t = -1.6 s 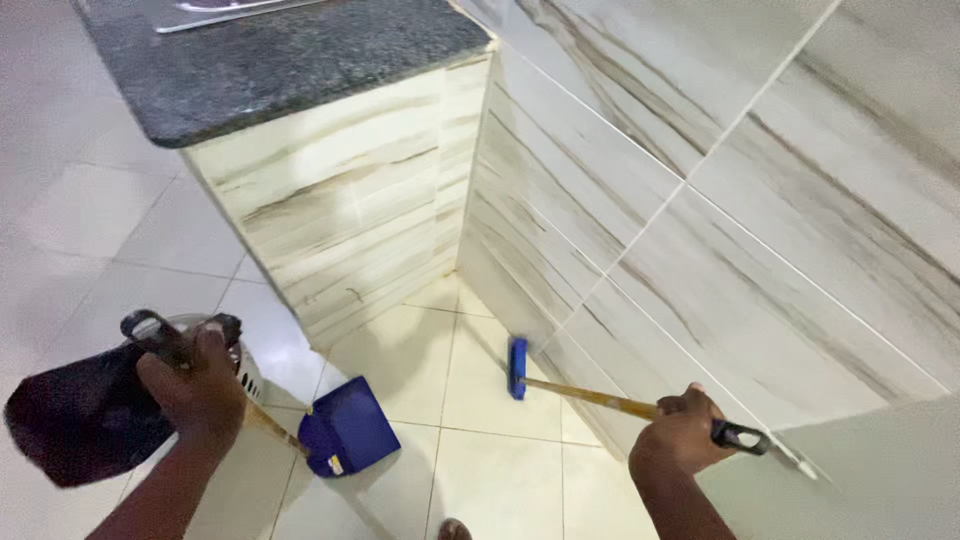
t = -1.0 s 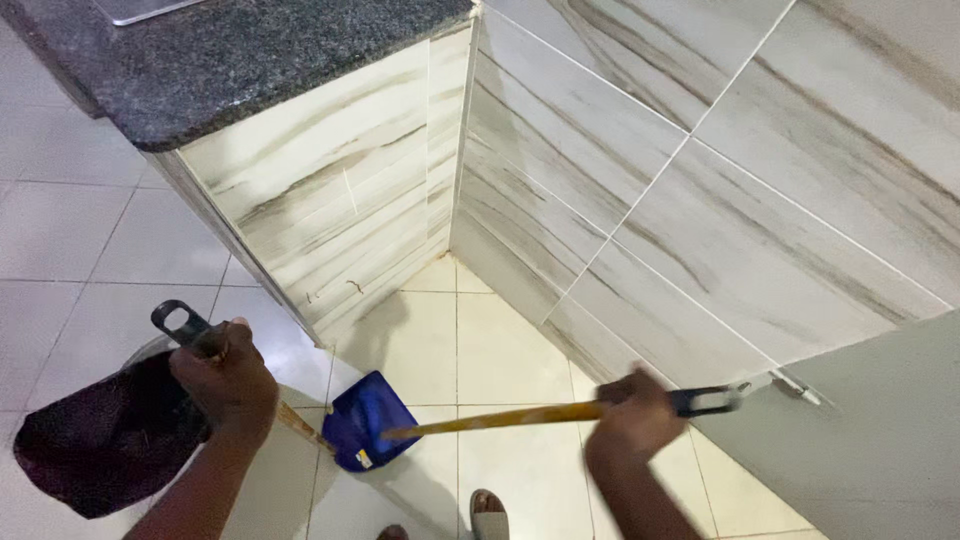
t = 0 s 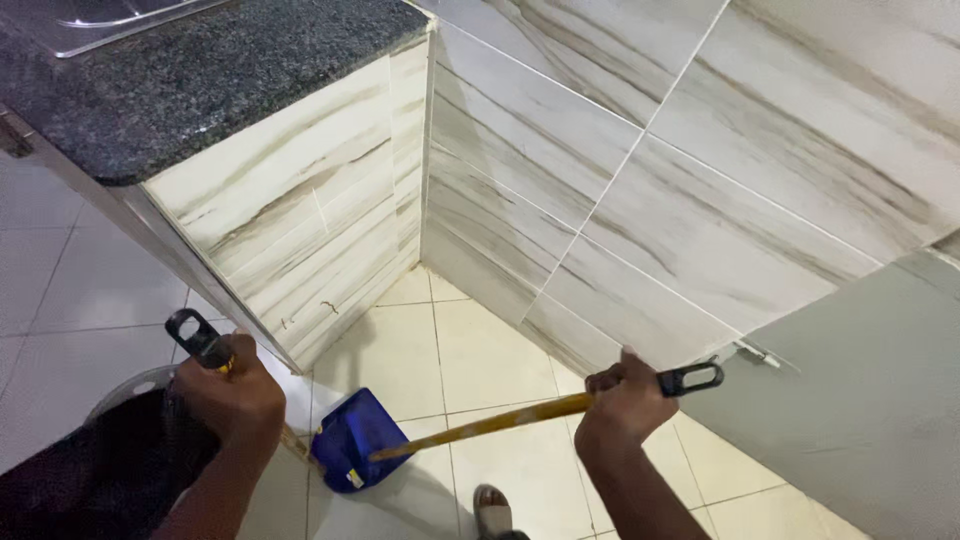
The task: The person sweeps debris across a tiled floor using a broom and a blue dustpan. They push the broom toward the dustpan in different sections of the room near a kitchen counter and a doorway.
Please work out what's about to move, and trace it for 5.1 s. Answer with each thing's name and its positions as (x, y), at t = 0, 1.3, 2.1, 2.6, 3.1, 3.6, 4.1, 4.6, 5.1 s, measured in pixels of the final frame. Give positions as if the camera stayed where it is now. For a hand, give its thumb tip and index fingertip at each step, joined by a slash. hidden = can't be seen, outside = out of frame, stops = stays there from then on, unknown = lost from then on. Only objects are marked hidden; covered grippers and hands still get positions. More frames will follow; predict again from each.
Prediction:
blue broom with yellow handle: (495, 424) (490, 294) (458, 324) (465, 307) (398, 291) (387, 299) (420, 454) (429, 352) (429, 437)
blue long-handled dustpan: (357, 442) (367, 356) (349, 382) (329, 408) (303, 499) outside outside outside outside
left hand: (241, 337)/(233, 355) (209, 268)/(202, 294) (215, 309)/(236, 342) (186, 377)/(204, 407) outside outside outside outside outside
right hand: (623, 352)/(623, 360) (545, 244)/(552, 263) (528, 252)/(523, 273) (545, 224)/(543, 219) (435, 175)/(444, 181) (410, 205)/(404, 201) (420, 320)/(438, 330) (450, 239)/(458, 245) (455, 267)/(459, 275)

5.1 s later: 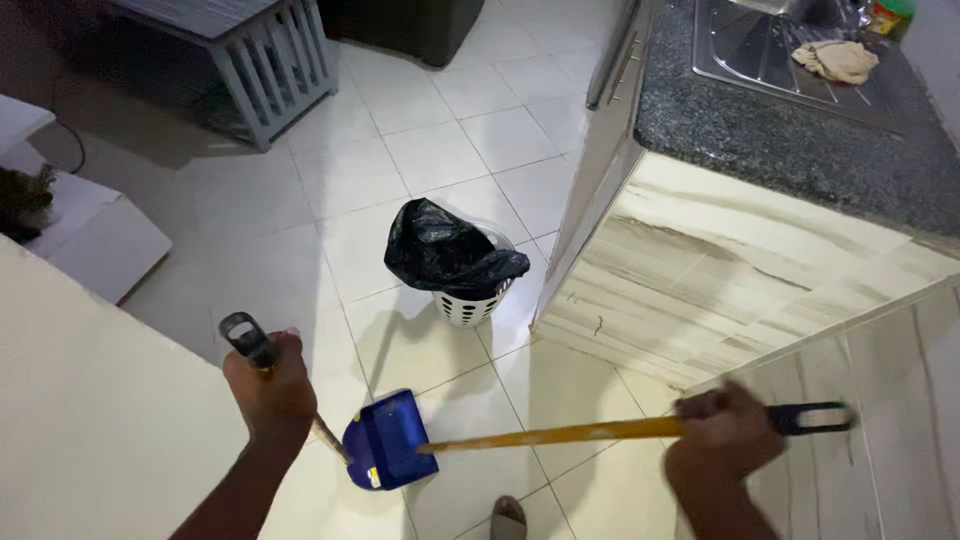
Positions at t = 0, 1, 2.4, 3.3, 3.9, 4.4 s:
blue broom with yellow handle: (555, 435) (483, 488) outside outside outside outside
blue long-handled dustpan: (386, 442) outside outside outside outside outside
left hand: (291, 335)/(296, 374) (131, 455)/(139, 512) outside outside outside outside
right hand: (734, 389)/(728, 397) (609, 396)/(614, 418) outside (465, 538)/(455, 539) outside outside

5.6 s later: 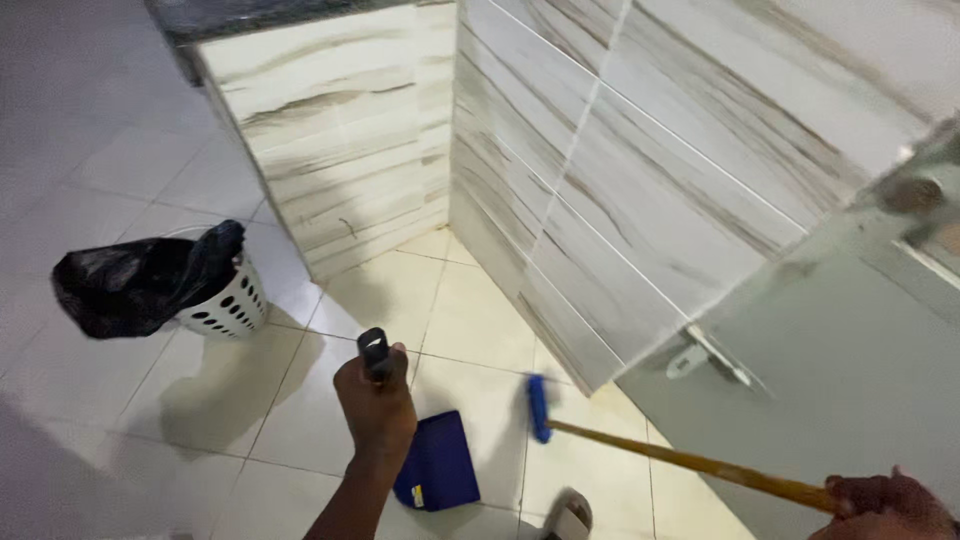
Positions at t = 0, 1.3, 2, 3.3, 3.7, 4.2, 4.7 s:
blue broom with yellow handle: (687, 461) outside outside outside outside outside outside
blue long-handled dustpan: (434, 463) outside outside outside outside outside outside
left hand: (401, 345)/(395, 386) (538, 409)/(520, 440) (552, 420)/(526, 424) (573, 429)/(550, 412) outside outside outside
right hand: (866, 463)/(850, 464) outside outside outside unknown

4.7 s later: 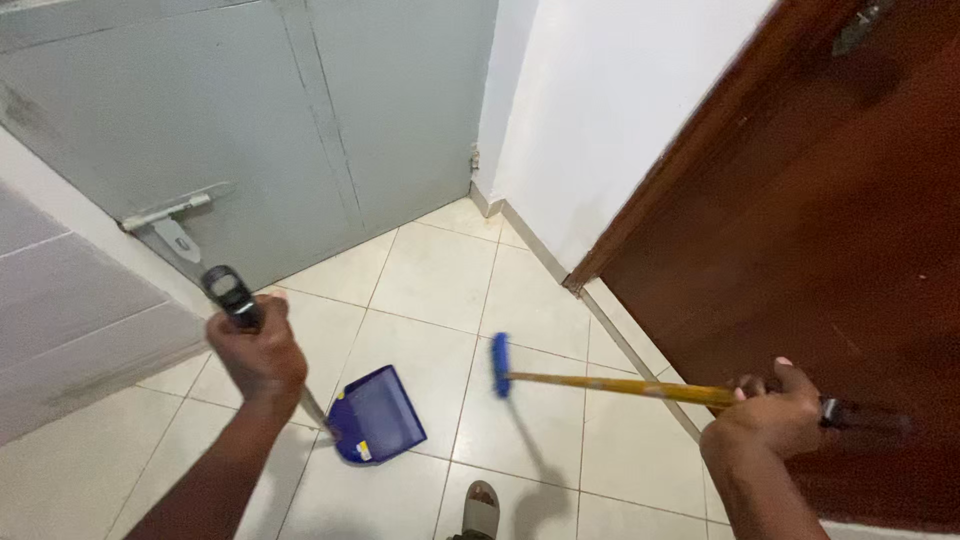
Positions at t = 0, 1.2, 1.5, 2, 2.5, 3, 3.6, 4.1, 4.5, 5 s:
blue broom with yellow handle: (627, 387) (654, 374) (571, 408) (637, 476) outside outside outside outside outside outside
blue long-handled dustpan: (372, 418) (440, 389) (451, 392) (453, 389) (451, 420) (467, 450) (469, 480) (460, 476) (432, 461) (372, 417)
left hand: (277, 296)/(272, 313) (347, 290)/(346, 321) (380, 285)/(380, 324) (401, 274)/(396, 304) (473, 303)/(438, 329) (473, 298)/(454, 321) (467, 313)/(445, 342) (460, 301)/(439, 329) (456, 310)/(441, 324) (405, 267)/(382, 297)
right hand: (779, 371)/(785, 374) (783, 368)/(778, 373) (674, 384)/(671, 402) (835, 507)/(808, 535) outside outside outside outside outside outside

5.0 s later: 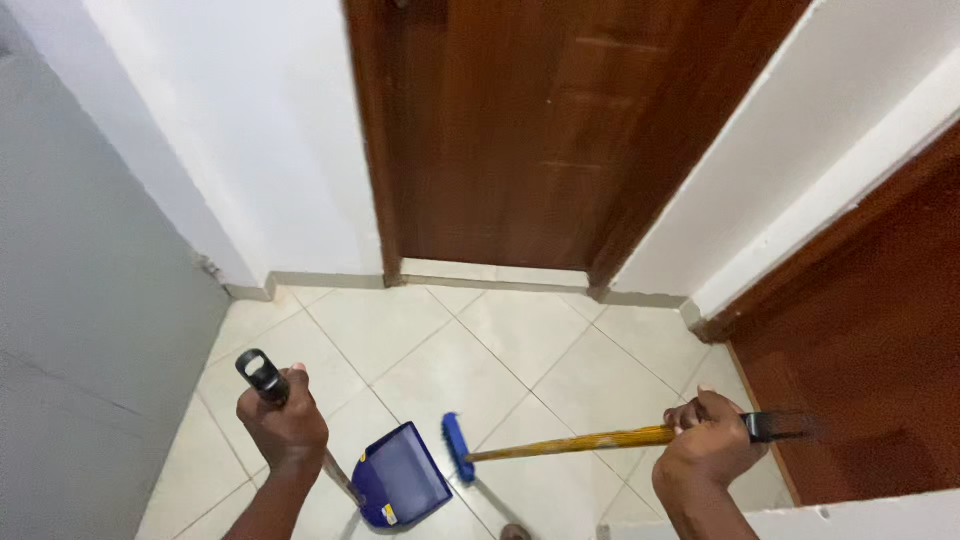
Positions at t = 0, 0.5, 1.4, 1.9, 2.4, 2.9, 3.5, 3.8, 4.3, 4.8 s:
blue broom with yellow handle: (573, 444) (487, 422) (311, 221) (249, 181) (216, 239) (179, 335) (149, 368) (115, 442) (32, 443) outside
blue long-handled dustpan: (398, 480) (268, 454) (173, 450) (162, 433) (171, 484) (133, 491) outside outside outside outside
left hand: (299, 367)/(308, 405) (49, 421)/(54, 435) outside outside outside outside outside outside outside outside
right hand: (707, 385)/(710, 403) (607, 333)/(617, 350) (325, 134)/(329, 135) (238, 97)/(254, 93) (243, 178)/(242, 199) (193, 214)/(184, 212) (158, 296)/(157, 295) (99, 326)/(102, 327) (8, 335)/(24, 324) outside/(38, 456)

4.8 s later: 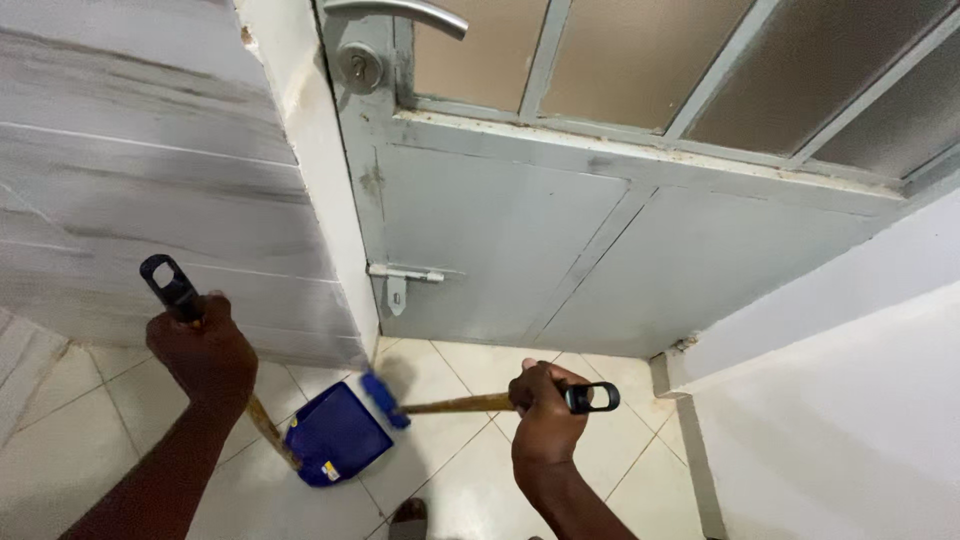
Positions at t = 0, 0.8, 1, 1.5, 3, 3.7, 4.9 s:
blue broom with yellow handle: (468, 403) (613, 398) (569, 414) (576, 438) (712, 517) (713, 522) outside
blue long-handled dustpan: (336, 436) (404, 419) (408, 415) (406, 409) (519, 423) (592, 440) (704, 464)
left hand: (221, 301)/(213, 321) (330, 288)/(324, 326) (332, 290)/(324, 320) (353, 290)/(345, 326) (504, 299)/(490, 326) (557, 315)/(540, 343) (689, 325)/(677, 348)
right hand: (532, 360)/(540, 401) (708, 384)/(697, 396) (661, 408)/(655, 429) (775, 428)/(767, 423) outside outside outside

